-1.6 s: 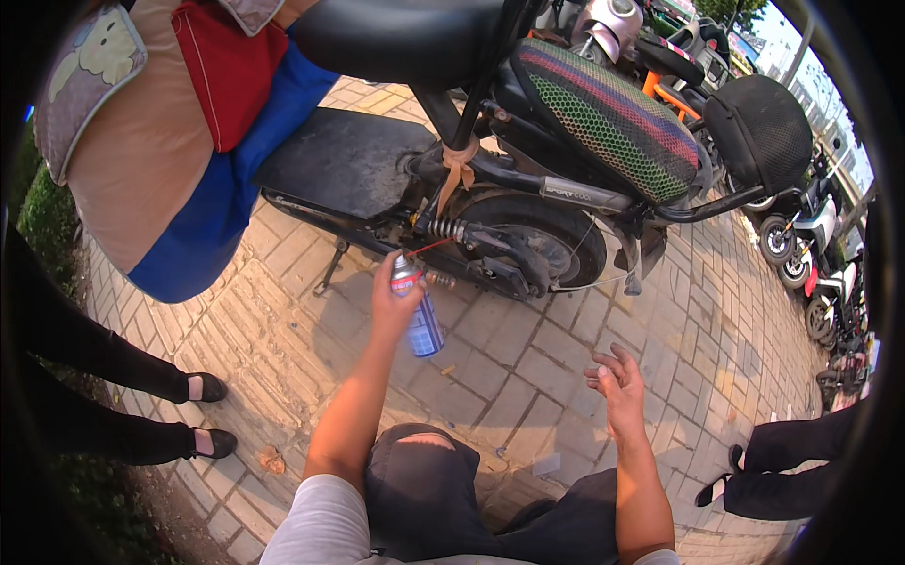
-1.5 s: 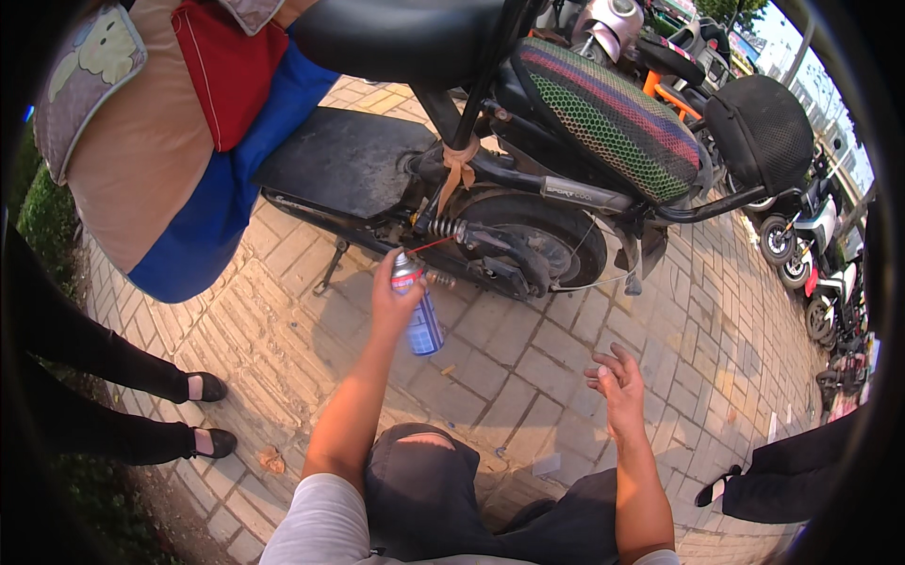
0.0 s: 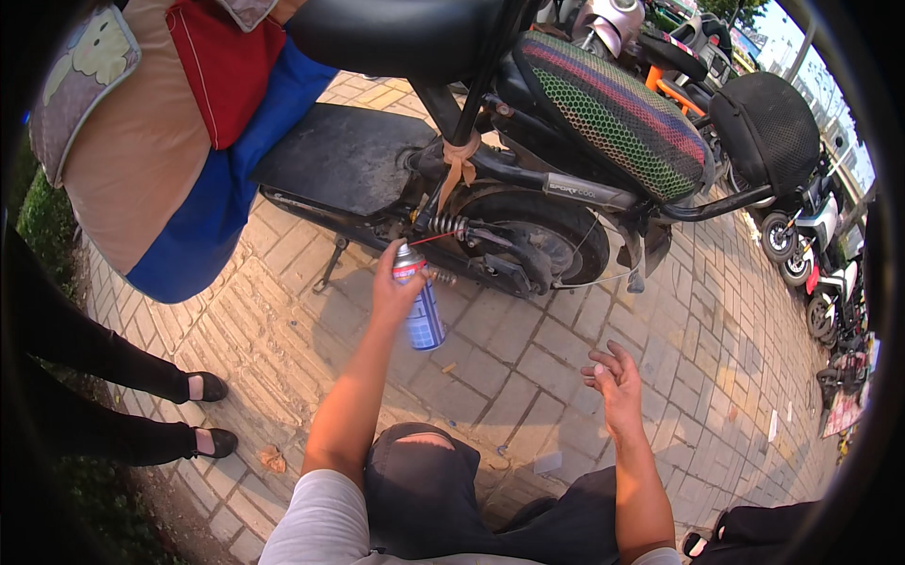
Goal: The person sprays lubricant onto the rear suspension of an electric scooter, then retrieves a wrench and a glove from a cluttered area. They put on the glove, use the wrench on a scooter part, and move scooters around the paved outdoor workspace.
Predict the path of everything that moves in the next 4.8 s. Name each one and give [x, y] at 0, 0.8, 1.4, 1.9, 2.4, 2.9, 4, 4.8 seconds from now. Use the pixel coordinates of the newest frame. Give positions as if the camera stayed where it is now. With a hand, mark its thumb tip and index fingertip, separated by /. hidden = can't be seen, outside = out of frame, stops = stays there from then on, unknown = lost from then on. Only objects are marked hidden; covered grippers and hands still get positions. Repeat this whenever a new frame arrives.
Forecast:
blue lubricant spray can with red straw: [419, 301] [396, 324] [392, 327] [399, 307] [403, 305] [417, 316] [627, 424] hidden
left hand: [424, 273]/[405, 243] [404, 305]/[377, 268] [402, 309]/[383, 271] [411, 279]/[397, 242] [412, 278]/[397, 242] [427, 291]/[413, 255] [637, 428]/[614, 379] [771, 157]/[743, 96]

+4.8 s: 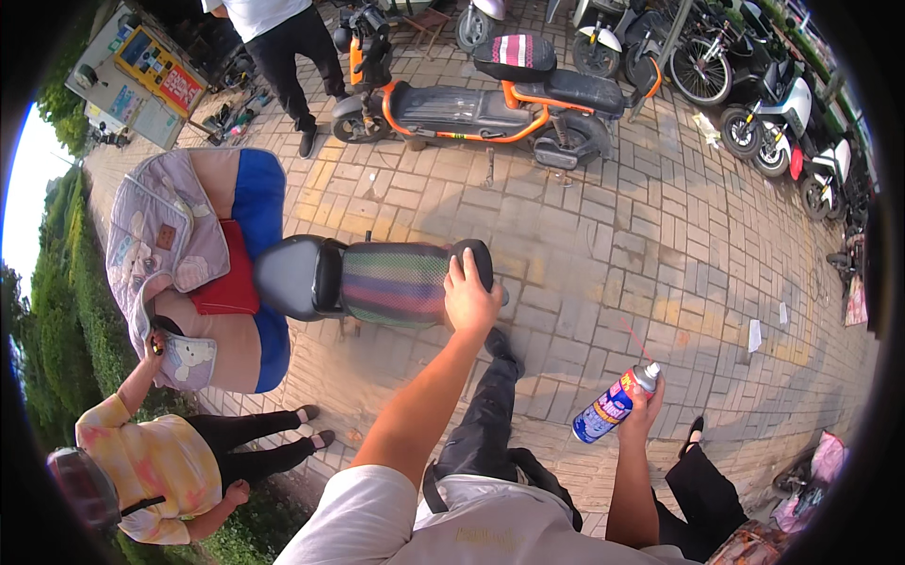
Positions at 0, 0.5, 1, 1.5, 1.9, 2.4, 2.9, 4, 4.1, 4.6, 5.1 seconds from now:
blue lubricant spray can with red straw: [614, 404] [572, 211] [490, 141] [450, 175] [418, 206] [405, 215] [401, 215] [390, 226] [389, 226] [387, 229] [401, 223]
left hand: [492, 287]/[463, 251] [503, 305]/[473, 269] [501, 296]/[464, 275] [472, 268]/[459, 277] [474, 276]/[473, 292] [477, 278]/[480, 296] [478, 278]/[480, 294] [464, 272]/[464, 285] stops
right hand: [638, 386]/[650, 365] [581, 181]/[588, 169] [479, 119]/[476, 118] [434, 177]/[421, 164] [410, 216]/[394, 211] [399, 227]/[384, 226] [385, 229]/[377, 232] [384, 236]/[370, 233] [383, 236]/[369, 233] [381, 239]/[366, 235] [397, 234]/[381, 230]

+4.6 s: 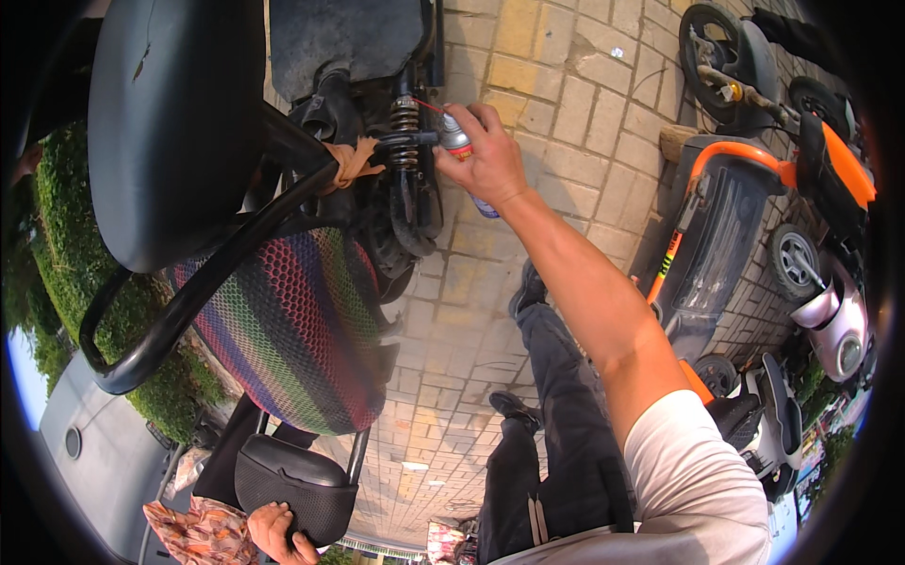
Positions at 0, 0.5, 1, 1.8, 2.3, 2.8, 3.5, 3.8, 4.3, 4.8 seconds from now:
blue lubricant spray can with red straw: [470, 165] [480, 211] [478, 224] [515, 427] [573, 553] outside [587, 559] [596, 552] [657, 533] [743, 481]
left hand: [298, 532]/[287, 514] [298, 532]/[287, 514] [297, 532]/[287, 514] [303, 501]/[295, 496] [408, 484]/[403, 466] [369, 474]/[363, 460] [567, 523]/[574, 511] [606, 513]/[625, 499] [603, 512]/[616, 496] [619, 490]/[614, 477]
right hand: [441, 150]/[450, 108] [453, 198]/[462, 154] [453, 214]/[460, 171] [497, 443]/[534, 394] [559, 559]/[608, 547] outside [577, 562]/[599, 556] [590, 554]/[603, 551] [653, 537]/[668, 529] [740, 485]/[759, 473]

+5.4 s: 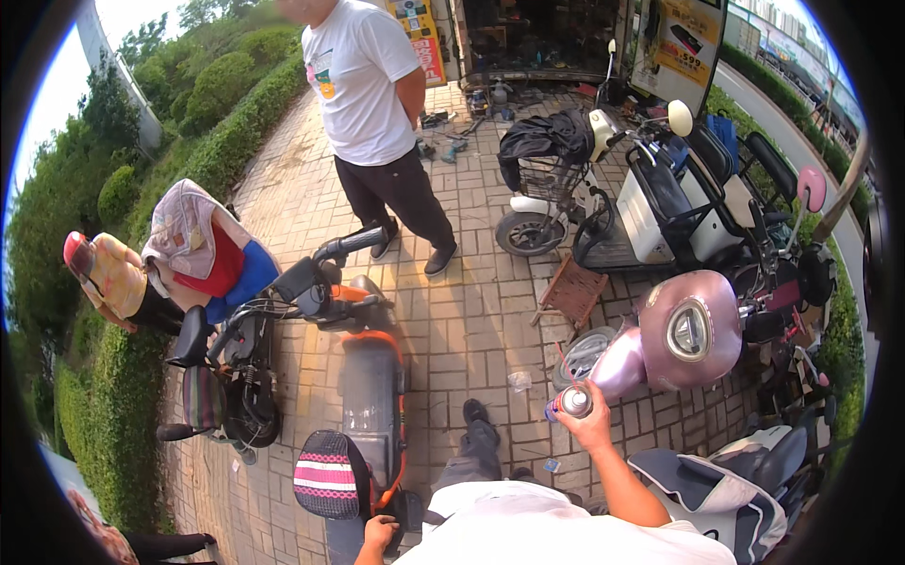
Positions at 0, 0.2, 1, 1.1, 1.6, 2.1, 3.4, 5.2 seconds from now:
blue lubricant spray can with red straw: [570, 404] [568, 365] [475, 179] [465, 159] [485, 125] [527, 119] [535, 68] hidden
left hand: [393, 523]/[391, 518] [402, 466]/[403, 475] [420, 353]/[421, 366] [423, 337]/[424, 350] [405, 229]/[403, 237] [422, 158]/[417, 164] [469, 24]/[464, 26] [522, 87]/[526, 93]
right hand: [556, 418]/[584, 383] [558, 375]/[586, 348] [470, 187]/[477, 167] [462, 169]/[467, 150] [481, 125]/[498, 118] [522, 119]/[537, 116] [535, 69]/[541, 67] [540, 81]/[541, 81]

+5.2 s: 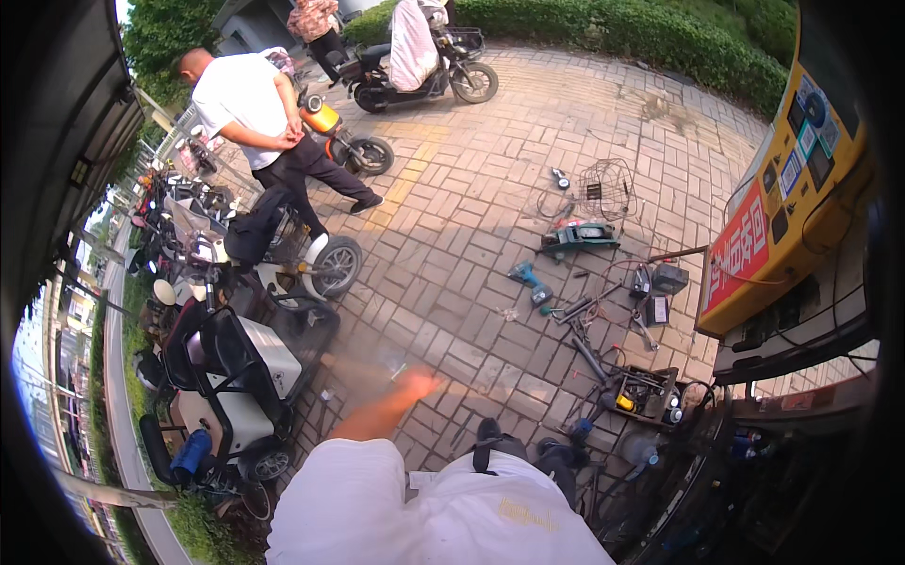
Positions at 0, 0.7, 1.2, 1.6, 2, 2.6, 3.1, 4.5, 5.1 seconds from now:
left hand: [446, 391]/[434, 389] [353, 373]/[350, 365] [297, 429]/[310, 430] [417, 488]/[431, 488] [309, 494]/[318, 492] [399, 504]/[409, 496] [379, 531]/[385, 526] outside outside
right hand: [589, 534]/[590, 537] [321, 330]/[316, 341] [438, 320]/[443, 316] [374, 321]/[381, 318] [341, 346]/[345, 343] [281, 401]/[286, 401] [261, 441]/[265, 438] [235, 514]/[239, 511] [229, 512]/[231, 510]

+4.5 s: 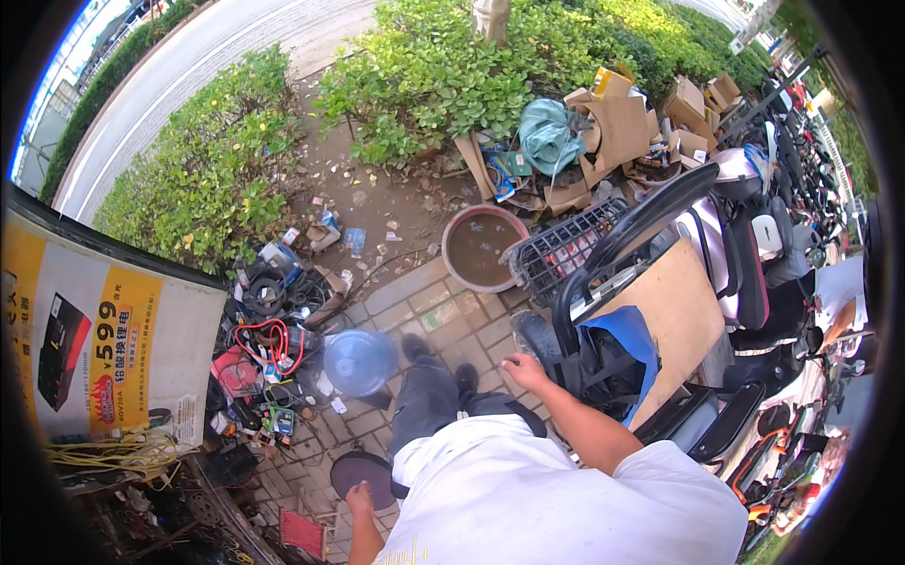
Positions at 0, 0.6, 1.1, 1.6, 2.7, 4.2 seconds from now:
dark grey crumpled work glove: hidden [304, 302] [304, 302] [304, 302] [271, 237] [511, 112]
left hand: [363, 481]/[366, 484] [285, 330]/[285, 336] [288, 312]/[289, 317] [289, 312]/[283, 312] [273, 242]/[271, 244] [501, 116]/[504, 114]
right hand: [503, 363]/[506, 360] [506, 289]/[508, 294] [493, 260]/[497, 264] [501, 267]/[502, 271] [437, 237]/[443, 236] [594, 138]/[593, 143]

